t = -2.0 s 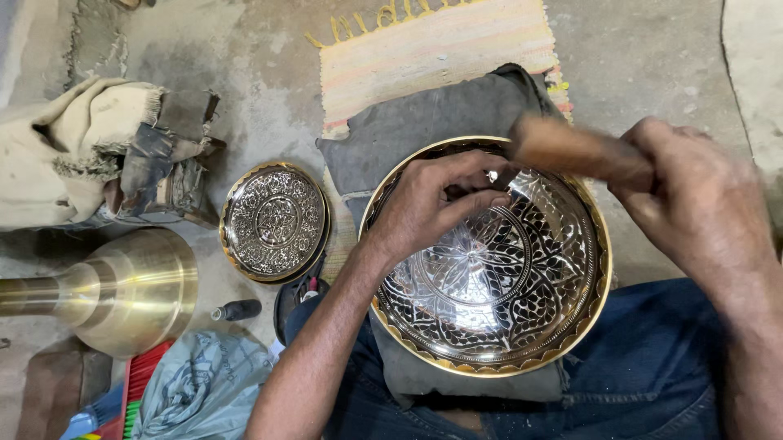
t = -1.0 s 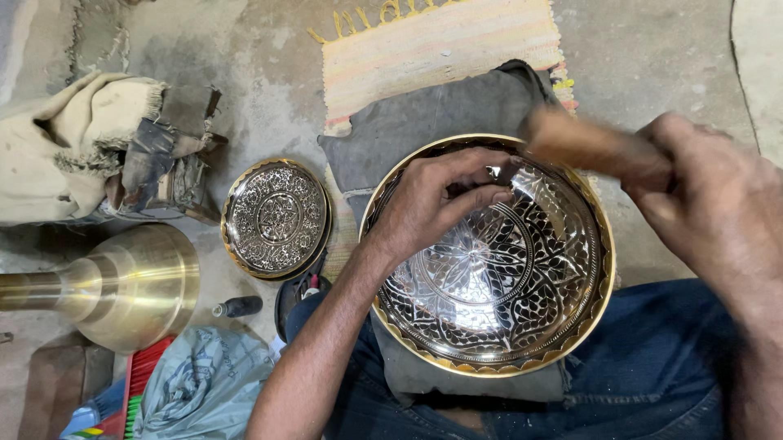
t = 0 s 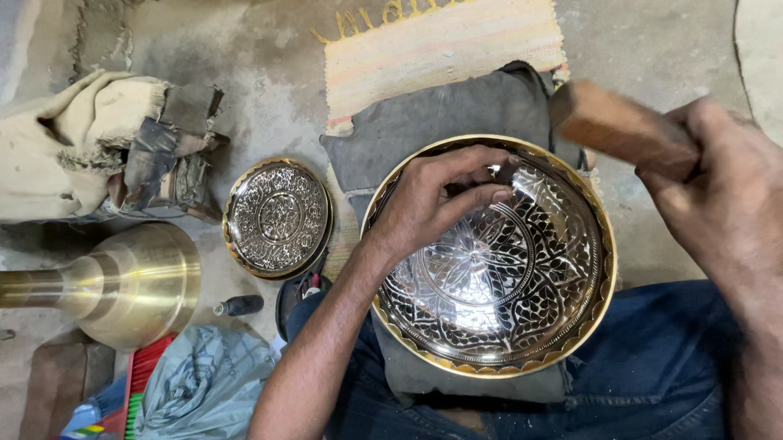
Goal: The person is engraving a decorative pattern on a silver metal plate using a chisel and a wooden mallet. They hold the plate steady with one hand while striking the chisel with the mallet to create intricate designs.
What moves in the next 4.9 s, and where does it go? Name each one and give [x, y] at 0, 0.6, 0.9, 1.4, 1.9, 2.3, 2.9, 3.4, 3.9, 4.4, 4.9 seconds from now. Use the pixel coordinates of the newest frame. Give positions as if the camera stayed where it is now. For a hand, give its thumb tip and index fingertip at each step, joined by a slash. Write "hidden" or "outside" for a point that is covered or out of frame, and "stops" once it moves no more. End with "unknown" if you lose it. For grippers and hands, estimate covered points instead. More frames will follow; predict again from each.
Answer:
wooden mallet stick: [636, 132] [632, 126] [591, 171] [608, 146] [592, 170] [610, 136] [590, 168] [597, 163] [554, 98] [590, 87] [564, 147]
small metal chisel: [504, 171] [504, 175] [502, 178] [501, 175] [500, 175] [499, 175] [500, 173] [497, 172] [489, 166] [489, 168] [488, 174]
left hand: [502, 198]/[507, 158] [502, 199]/[506, 161] [504, 202]/[506, 162] [500, 201]/[503, 160] [503, 199]/[506, 162] [498, 199]/[498, 162] [500, 197]/[500, 155] [498, 198]/[497, 161] [491, 192]/[485, 163] stops
right hand: [637, 156]/[665, 138] [623, 179]/[652, 156] [628, 197]/[644, 168] [624, 186]/[649, 151] [623, 199]/[640, 174] [620, 192]/[647, 153] [622, 192]/[638, 162] [627, 193]/[645, 161] [596, 140]/[605, 115] [596, 149]/[607, 120] [603, 157]/[608, 132]

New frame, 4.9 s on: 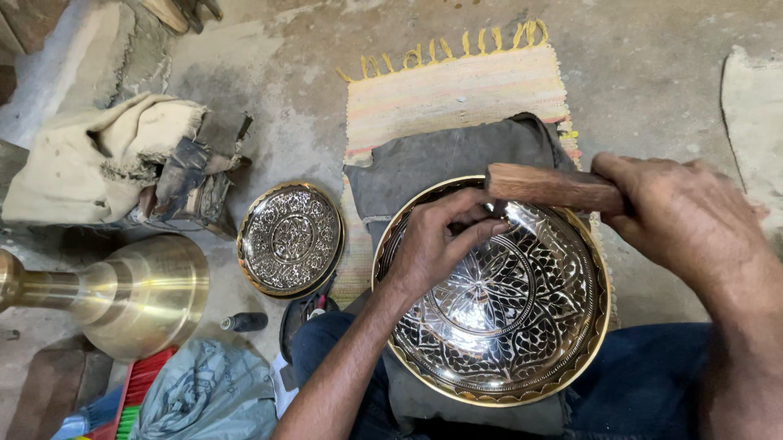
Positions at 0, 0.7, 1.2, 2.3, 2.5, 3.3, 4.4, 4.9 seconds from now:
wooden mallet stick: [568, 189] [573, 157] [559, 183] [571, 155] [566, 168] [569, 158] [558, 191] [556, 191]
right hand: [603, 201]/[608, 178] [589, 200]/[607, 176] [595, 203]/[612, 182] [590, 194]/[611, 168] [586, 198]/[605, 174] [588, 209]/[600, 175] [601, 208]/[601, 177] [594, 217]/[602, 186]

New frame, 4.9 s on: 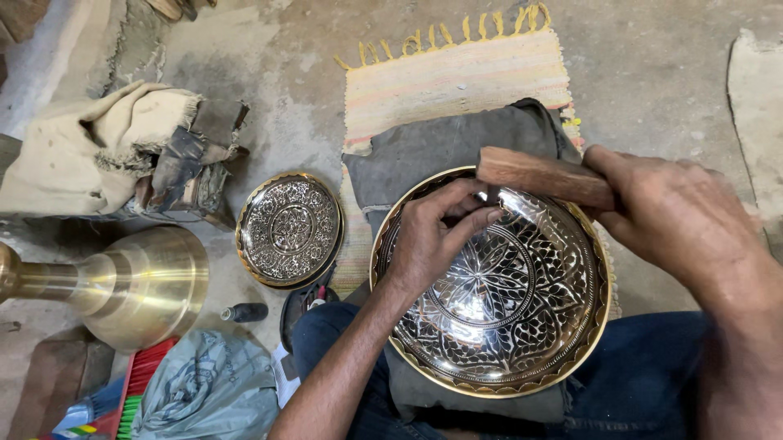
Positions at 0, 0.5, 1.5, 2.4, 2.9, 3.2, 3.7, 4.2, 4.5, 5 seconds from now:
wooden mallet stick: [558, 178] [555, 184] [556, 186] [569, 137] [560, 154] [556, 188] [555, 141] [551, 139] [546, 143] [535, 183]
small metal chisel: [492, 196] [488, 201] [485, 199] [483, 193] [483, 196] [482, 200] [478, 195] [473, 198] [471, 200] [469, 205]
left hand: [495, 215]/[489, 188] [491, 216]/[485, 187] [488, 217]/[483, 190] [486, 216]/[480, 190] [487, 220]/[477, 196] [486, 219]/[478, 195] [482, 220]/[475, 192] [481, 219]/[474, 193] [478, 221]/[469, 198] [479, 220]/[467, 204]
right hand: [596, 205]/[605, 174] [587, 205]/[597, 175] [589, 204]/[598, 176] [584, 186]/[604, 167] [577, 205]/[583, 142] [600, 211]/[597, 174] [580, 185]/[588, 146] [573, 179]/[594, 151] [574, 194]/[585, 152] [573, 201]/[582, 173]

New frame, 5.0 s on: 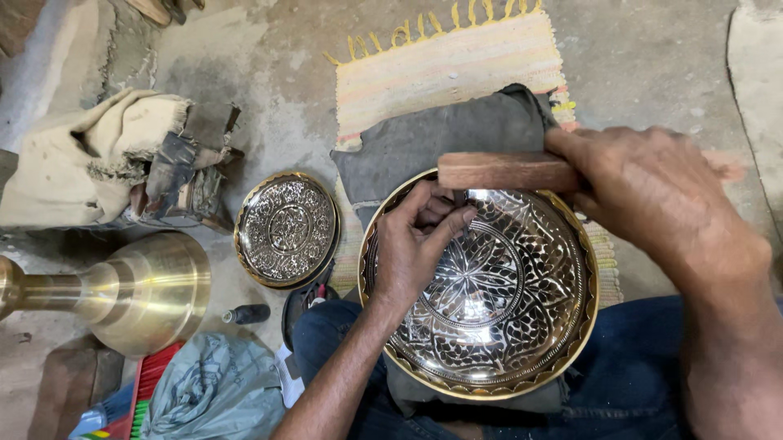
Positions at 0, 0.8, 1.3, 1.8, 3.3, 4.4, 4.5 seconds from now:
wooden mallet stick: [526, 171] [527, 170] [531, 141] [638, 175] [582, 173] [589, 193] [585, 190]
small metal chisel: [460, 197] [462, 196] [369, 386] [360, 312] [491, 189] [500, 195] [499, 193]
left hand: [470, 212]/[458, 196] [472, 213]/[458, 199] [395, 353]/[383, 343] [391, 296]/[380, 280] [492, 213]/[496, 177] [499, 218]/[502, 180] [497, 219]/[500, 182]
right hand: [565, 188]/[573, 158] [566, 190]/[574, 156] [547, 191]/[550, 150] [601, 223]/[629, 187] [599, 205]/[613, 170] [613, 216]/[634, 181] [616, 226]/[632, 189]

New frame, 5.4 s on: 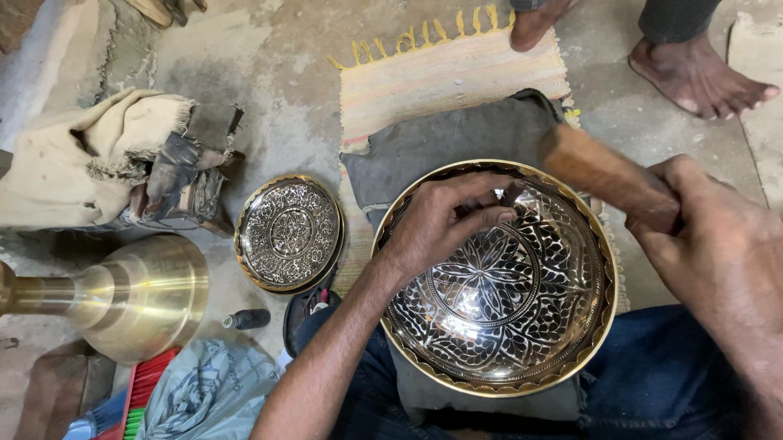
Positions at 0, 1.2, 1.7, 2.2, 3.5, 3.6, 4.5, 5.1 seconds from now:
wooden mallet stick: [618, 180] [634, 157] [609, 170] [613, 165] [607, 163] [586, 192] [592, 171] [579, 177]
left hand: [510, 221]/[511, 183] [506, 218]/[507, 180] [506, 219]/[506, 180] [502, 218]/[504, 180] [499, 221]/[498, 186] [500, 220]/[497, 187] [499, 214]/[497, 180] [497, 219]/[494, 187]
right hand: [632, 216]/[654, 186] [634, 208]/[661, 181] [623, 217]/[644, 185] [627, 205]/[649, 171] [624, 215]/[640, 179] [623, 220]/[632, 186] [620, 205]/[633, 170] [618, 211]/[629, 176]

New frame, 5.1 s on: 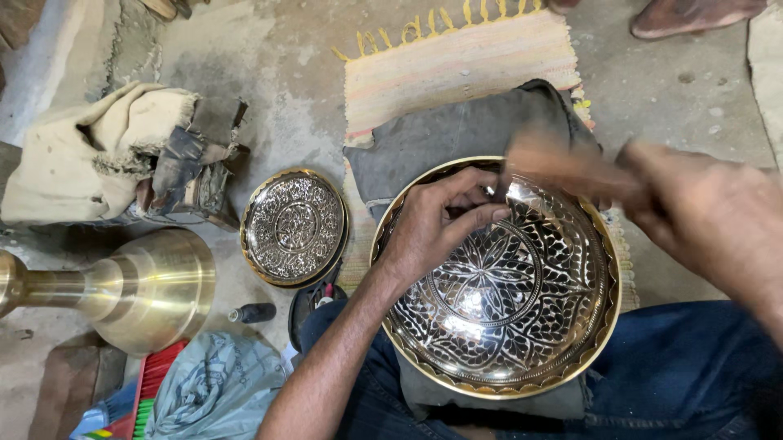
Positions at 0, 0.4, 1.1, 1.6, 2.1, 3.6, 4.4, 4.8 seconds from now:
wooden mallet stick: [587, 171] [614, 130] [594, 154] [606, 130] [595, 149] [580, 175] [583, 145] [569, 175]
left hand: [502, 214]/[500, 181] [501, 208]/[500, 174] [499, 213]/[495, 178] [498, 210]/[495, 177] [496, 209]/[494, 180] [493, 212]/[490, 184] [490, 212]/[485, 182] [488, 213]/[484, 187]
right hand: [627, 206]/[640, 170] [626, 183]/[650, 149] [623, 201]/[632, 171] [624, 181]/[644, 153] [620, 206]/[632, 172] [625, 201]/[630, 166] [610, 199]/[622, 161] [606, 198]/[616, 166]

